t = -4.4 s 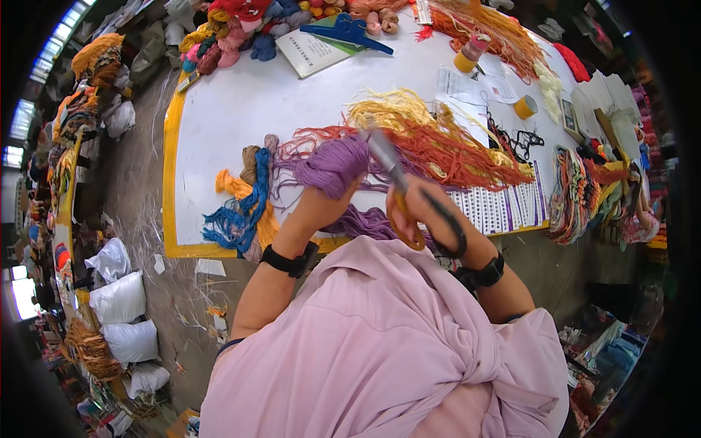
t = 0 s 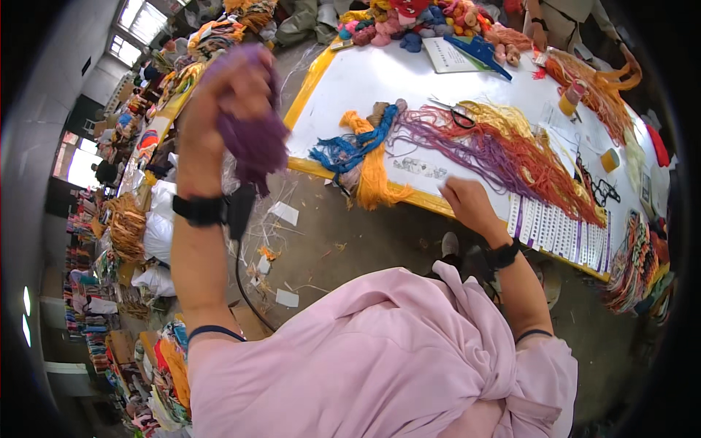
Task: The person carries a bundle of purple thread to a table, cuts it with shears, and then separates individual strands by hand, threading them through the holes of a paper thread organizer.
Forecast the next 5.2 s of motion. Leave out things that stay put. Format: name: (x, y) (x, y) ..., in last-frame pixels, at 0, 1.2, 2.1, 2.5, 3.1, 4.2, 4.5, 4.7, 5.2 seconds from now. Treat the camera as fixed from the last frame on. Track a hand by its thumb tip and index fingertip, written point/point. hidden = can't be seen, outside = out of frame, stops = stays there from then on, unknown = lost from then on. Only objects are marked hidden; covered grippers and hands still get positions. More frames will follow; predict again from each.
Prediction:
purple thread bundle: (252, 126) (368, 228) (305, 140) (338, 172) (407, 79) (518, 122) (529, 128) (518, 97) (550, 156)
left hand: (241, 59)/(267, 58) (339, 258)/(351, 240) (257, 63)/(288, 56) (295, 113)/(312, 109) outside (507, 81)/(514, 84) (525, 84)/(528, 88) (516, 13)/(506, 7) (567, 182)/(567, 184)
right hand: (444, 189)/(452, 193) (440, 131)/(442, 151) (338, 206)/(344, 194) (350, 237)/(361, 241) (432, 201)/(437, 209) (536, 256)/(541, 251) (537, 221)/(538, 222) (549, 291)/(549, 292) (573, 195)/(572, 196)

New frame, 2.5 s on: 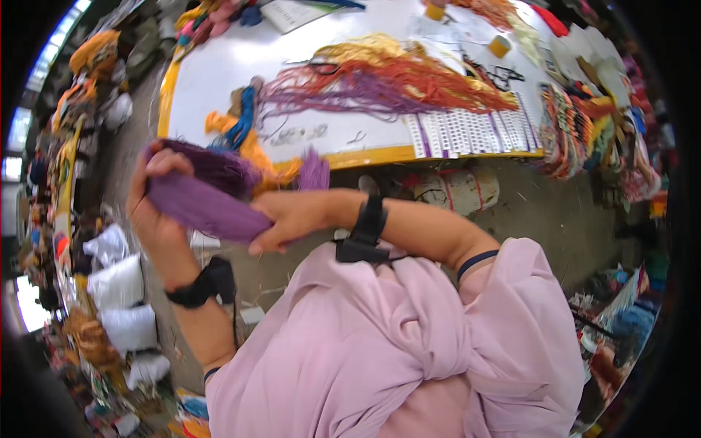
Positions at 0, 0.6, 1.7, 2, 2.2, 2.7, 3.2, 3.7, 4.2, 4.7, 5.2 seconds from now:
purple thread bundle: (208, 195) (234, 61) (389, 49) (405, 50) (382, 24) (439, 70) (430, 82) (437, 87) (441, 93) stops
left hand: (141, 159)/(155, 145) (111, 13)/outside (362, 12)/(373, 12) (385, 8)/(391, 11) outside (468, 88)/(468, 90) (476, 106)/(471, 106) (475, 115)/(474, 114) (478, 116)/(469, 112) (480, 113)/(477, 110) (480, 113)/(477, 111)
right hand: (255, 252)/(268, 250) (320, 173)/(331, 177) (464, 169)/(467, 162) (450, 136)/(452, 136) (493, 196)/(493, 196) (479, 98)/(478, 99) (469, 114)/(469, 116) (480, 118)/(478, 122) (486, 116)/(485, 120) stops

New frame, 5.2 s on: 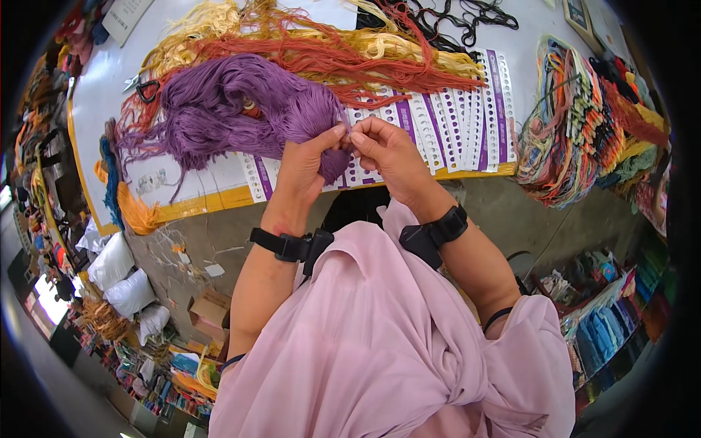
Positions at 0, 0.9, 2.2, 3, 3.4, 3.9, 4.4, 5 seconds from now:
purple thread bundle: (252, 109) (249, 110) (177, 144) (224, 126) (231, 123) (229, 122) (235, 123) (182, 131)
purple thread strand: hidden hidden (482, 77) (424, 80) (432, 81) (431, 83) (426, 83) (273, 106)
left hand: (341, 129)/(342, 120) (336, 131)/(334, 129) (197, 135)/(201, 126) (318, 116)/(315, 115) (325, 112)/(324, 110) (311, 111)/(307, 117) (324, 117)/(326, 117) (136, 108)/(144, 106)
right hand: (355, 134)/(351, 137) (363, 127)/(356, 137) (460, 94)/(454, 94) (337, 105)/(339, 107) (334, 111)/(339, 108) (337, 109)/(344, 106) (335, 109)/(339, 116) (344, 104)/(333, 94)

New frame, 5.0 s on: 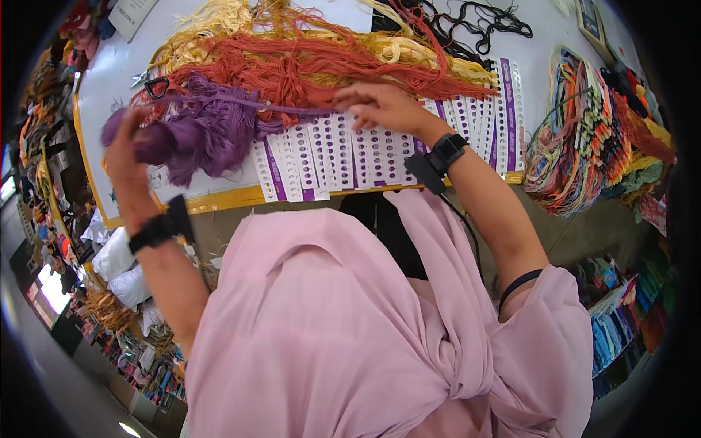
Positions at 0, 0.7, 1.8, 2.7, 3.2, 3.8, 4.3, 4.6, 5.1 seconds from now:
purple thread bundle: (186, 137) (242, 137) (242, 138) (243, 140) (244, 140) (240, 138) (240, 138) (239, 141) (179, 169)
left hand: (138, 115)/(145, 112) (305, 114)/(321, 105) (317, 126)/(314, 102) (320, 134)/(315, 108) (318, 134)/(315, 109) (323, 131)/(310, 103) (321, 131)/(306, 103) (313, 130)/(310, 117) (86, 206)/(89, 192)
right hand: (352, 109)/(340, 98) (327, 118)/(328, 122) (334, 132)/(327, 139) (333, 136)/(331, 140) (339, 135)/(338, 137) (337, 132)/(334, 139) (337, 131)/(335, 135) (336, 144)/(335, 146) (562, 122)/(562, 130)

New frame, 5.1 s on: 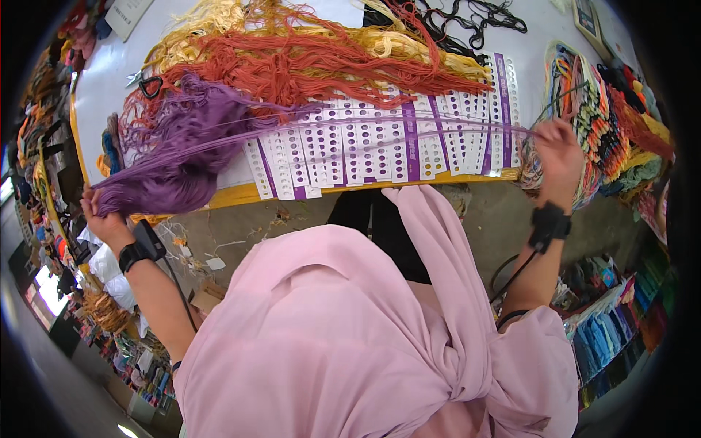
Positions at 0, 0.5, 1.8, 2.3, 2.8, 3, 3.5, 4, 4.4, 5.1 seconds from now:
purple thread bundle: (175, 162) (175, 138) (170, 143) (170, 142) (196, 122) (198, 128) (198, 129) (230, 137) (169, 153) (238, 135)
purple thread strand: (372, 123) (393, 103) (390, 100) (385, 99) (316, 105) (322, 106) (351, 100) (261, 107) (380, 84) (458, 83)
left hand: (82, 197)/(85, 183) (87, 173)/(85, 162) (88, 178)/(95, 150) (102, 163)/(105, 136) (253, 103)/(264, 103) (263, 113)/(267, 115) (240, 105)/(247, 100) (200, 152)/(226, 145) (94, 178)/(97, 157) (334, 110)/(337, 107)
right hand: (562, 121)/(562, 129) (600, 118)/(597, 129) (276, 112)/(268, 83) (278, 112)/(280, 111) (327, 77)/(324, 100) (347, 76)/(343, 101) (410, 106)/(413, 110) (295, 19)/(290, 38) (641, 153)/(638, 143) (359, 98)/(359, 95)

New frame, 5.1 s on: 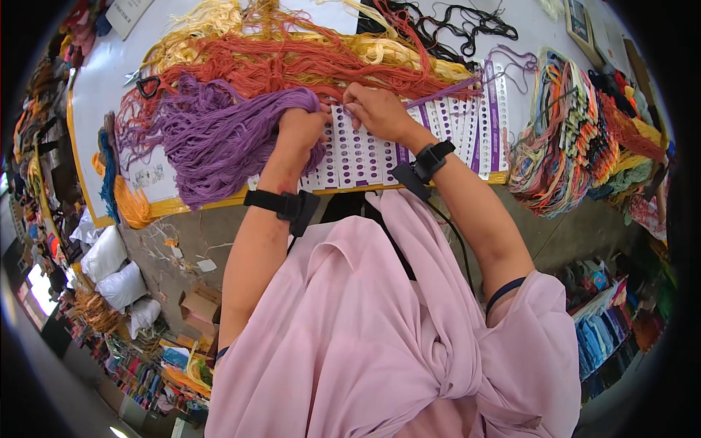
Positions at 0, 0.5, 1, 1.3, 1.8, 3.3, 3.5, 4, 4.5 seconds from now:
purple thread bundle: (235, 137) (240, 135) (237, 134) (242, 134) (207, 131) (241, 115) (270, 105) (256, 104) (262, 101)
purple thread strand: (447, 91) (445, 92) (445, 89) (446, 91) (279, 104) hidden hidden hidden hidden
left hand: (328, 115)/(331, 113) (337, 114)/(337, 115) (324, 111)/(320, 108) (314, 102)/(321, 103) (164, 93)/(166, 87) (270, 92)/(277, 102) (303, 99)/(302, 110) (270, 104)/(270, 120) (289, 110)/(288, 125)
right hand: (352, 104)/(352, 102) (347, 107)/(348, 104) (347, 106)/(351, 102) (348, 112)/(352, 108) (352, 110)/(357, 117) (432, 203)/(428, 207) (439, 222)/(456, 221) (409, 224)/(407, 229) (398, 235)/(390, 245)

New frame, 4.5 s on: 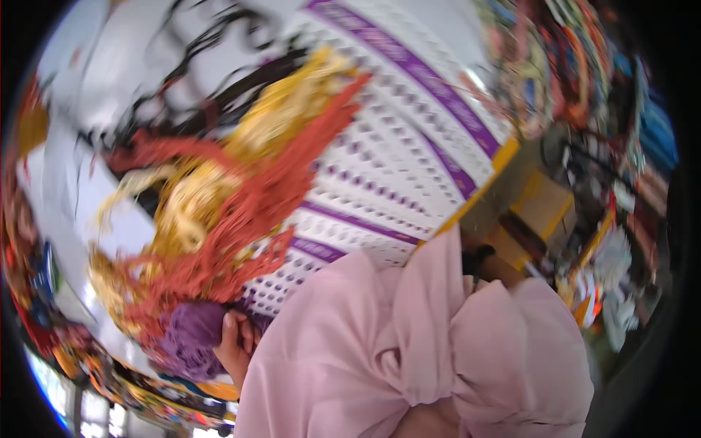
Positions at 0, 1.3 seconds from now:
purple thread bundle: (203, 337) (230, 355)
left hand: (226, 314)/(241, 317) (212, 315)/(212, 283)
right hand: (440, 226)/(441, 239) (228, 284)/(216, 269)

